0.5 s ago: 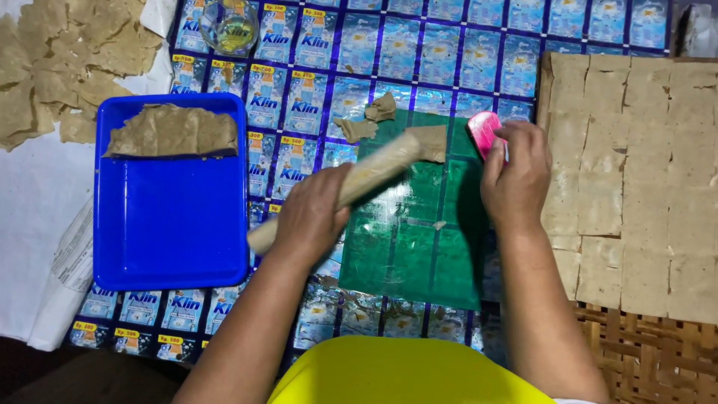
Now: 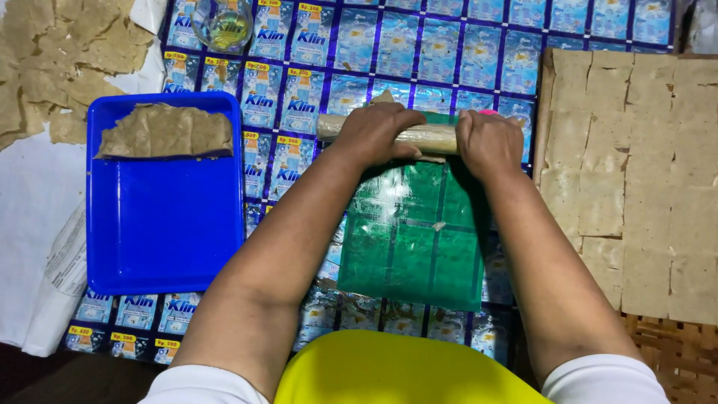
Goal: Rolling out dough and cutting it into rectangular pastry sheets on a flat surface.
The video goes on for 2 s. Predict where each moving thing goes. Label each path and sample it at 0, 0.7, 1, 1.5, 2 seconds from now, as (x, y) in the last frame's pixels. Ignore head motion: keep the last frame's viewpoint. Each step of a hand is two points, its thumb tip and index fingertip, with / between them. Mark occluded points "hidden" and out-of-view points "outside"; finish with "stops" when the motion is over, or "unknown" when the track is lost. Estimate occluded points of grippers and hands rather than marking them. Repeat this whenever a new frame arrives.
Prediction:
wooden rolling pin: (417, 137) (416, 139) (413, 146) (413, 151) (412, 163)
left hand: (414, 152)/(420, 121) (409, 115)/(405, 87) (414, 134)/(406, 96) (409, 133)/(407, 99) (408, 148)/(396, 113)
right hand: (462, 113)/(471, 134) (459, 117)/(466, 85) (447, 135)/(460, 104) (450, 142)/(455, 106) (435, 150)/(462, 116)

